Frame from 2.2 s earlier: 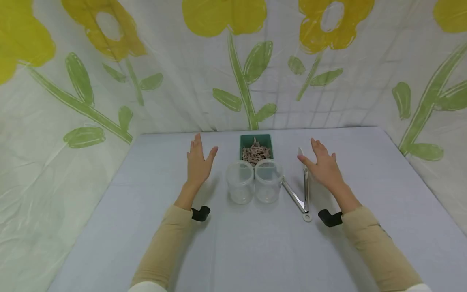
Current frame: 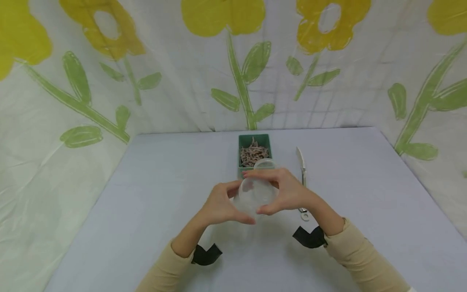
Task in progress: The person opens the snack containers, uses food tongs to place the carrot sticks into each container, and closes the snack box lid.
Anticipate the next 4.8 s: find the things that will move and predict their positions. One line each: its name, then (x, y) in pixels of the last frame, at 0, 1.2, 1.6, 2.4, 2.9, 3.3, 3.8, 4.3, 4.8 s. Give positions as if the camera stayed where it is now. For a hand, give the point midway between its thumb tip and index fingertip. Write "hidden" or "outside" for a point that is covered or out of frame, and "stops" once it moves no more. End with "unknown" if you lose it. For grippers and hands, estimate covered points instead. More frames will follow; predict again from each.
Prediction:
clear plastic jar: (249, 200) (246, 201) (242, 221) (239, 184) stops
clear plastic jar: (266, 174) (266, 174) (266, 174) (266, 174) (266, 174) (266, 174) (266, 174) (266, 181) (274, 178)
round clear plastic lid: (257, 195) (256, 194) (255, 208) (244, 229) (237, 227) stops
round clear plastic lid: (266, 168) (266, 168) (266, 168) (266, 168) (266, 168) (266, 168) (266, 168) (267, 170) (279, 167)
left hand: (252, 201) (246, 202) (246, 218) (234, 180) (235, 183) (235, 184) (235, 184) (235, 184) (226, 179)
right hand: (247, 191) (245, 192) (248, 207) (235, 231) (229, 229) (228, 229) (248, 184) (264, 171) (276, 168)

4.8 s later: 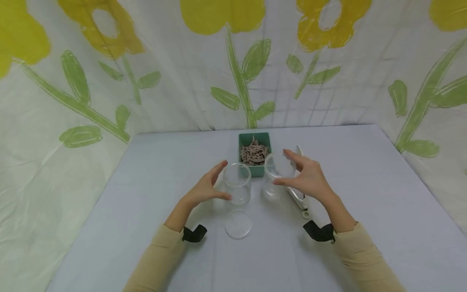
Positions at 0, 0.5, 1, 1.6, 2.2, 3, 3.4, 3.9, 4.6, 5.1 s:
clear plastic jar: (276, 177) (269, 209) (253, 227) (250, 213) (247, 220) (248, 212) (253, 212) (274, 221) (278, 188) (273, 186)
round clear plastic lid: (279, 165) (281, 201) (269, 212) (266, 205) (266, 209) (267, 205) (272, 205) (306, 208) (289, 239) (278, 228)
left hand: (227, 178) (239, 203) (252, 218) (246, 215) (247, 221) (248, 215) (254, 214) (271, 223) (274, 185) (269, 183)
right hand: (277, 166) (275, 199) (266, 208) (260, 200) (262, 203) (261, 200) (270, 201) (303, 202) (284, 237) (271, 228)

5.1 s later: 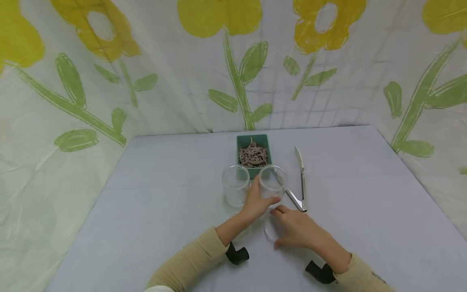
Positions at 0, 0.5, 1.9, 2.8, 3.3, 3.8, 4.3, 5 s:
clear plastic jar: (236, 186) (236, 186) (236, 186) (227, 176) (231, 178) stops
metal tongs with white tips: (297, 186) (297, 186) (301, 178) (298, 147) (283, 148) (275, 148) (275, 152) (280, 148)
left hand: (268, 185) (265, 189) (226, 188) (222, 178) (225, 179) stops
right hand: (270, 230) (273, 226) (297, 183) (298, 149) (277, 151) (271, 151) (272, 155) (279, 151)

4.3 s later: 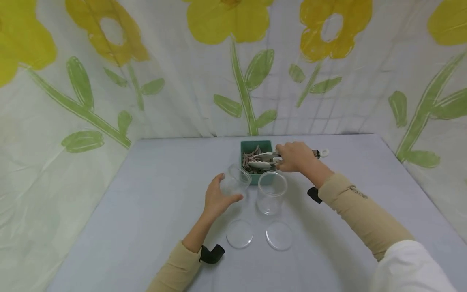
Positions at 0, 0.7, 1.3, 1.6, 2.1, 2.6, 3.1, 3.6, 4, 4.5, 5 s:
clear plastic jar: (236, 182) (236, 183) (232, 181) (233, 182) (233, 186) (230, 187) (228, 188) (228, 187) (228, 182) (232, 170) (234, 166)
metal tongs with white tips: (279, 158) (286, 154) (284, 159) (280, 167) (278, 165) (285, 153) (277, 154) (275, 155) (278, 154) (288, 147) (287, 146)
small bunch of brown snack sticks: (252, 160) (253, 157) (245, 157) (238, 169) (233, 192) (233, 196) (233, 198) (232, 197) (228, 191) (228, 185) (229, 182)
bunch of brown snack sticks: hidden hidden hidden hidden hidden hidden hidden (250, 157) (251, 155) (255, 145) (250, 150)
left hand: (229, 185) (229, 184) (227, 183) (231, 183) (232, 186) (226, 187) (228, 187) (226, 186) (225, 182) (228, 168) (230, 164)
right hand: (276, 161) (283, 157) (288, 165) (285, 174) (277, 169) (282, 153) (274, 160) (274, 161) (277, 160) (287, 149) (288, 147)

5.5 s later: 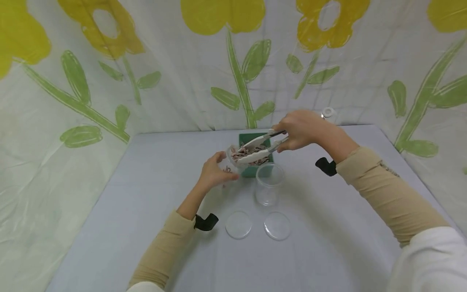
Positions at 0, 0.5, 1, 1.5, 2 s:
clear plastic jar: (231, 165) (233, 174) (234, 178) (231, 182) (229, 179)
metal tongs with white tips: (275, 140) (264, 145) (258, 152) (266, 134) (279, 141)
bunch of brown snack sticks: (242, 153) (236, 163) (232, 175) (238, 192) (231, 187)
left hand: (229, 164) (234, 174) (237, 175) (227, 176) (228, 176)
right hand: (273, 142) (265, 150) (261, 157) (263, 135) (278, 145)

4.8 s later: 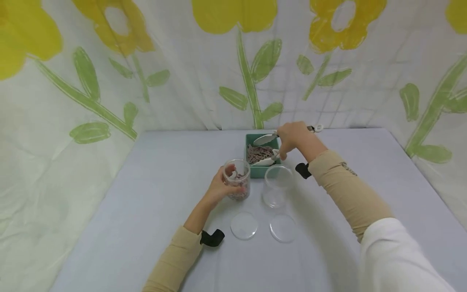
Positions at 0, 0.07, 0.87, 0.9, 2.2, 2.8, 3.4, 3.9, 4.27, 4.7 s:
metal tongs with white tips: (281, 144) (280, 144) (277, 146) (277, 147) (276, 156) (291, 145) (300, 139) (282, 137) stops
small bunch of brown snack sticks: hidden hidden (255, 148) (254, 149) (237, 169) (238, 178) hidden hidden hidden hidden
left hand: (236, 177) (236, 177) (236, 177) (236, 177) (236, 176) (223, 177) (255, 204) (262, 194) (269, 189) (272, 190)
right hand: (280, 151) (279, 150) (278, 151) (278, 151) (274, 159) (290, 147) (298, 141) (275, 146) stops

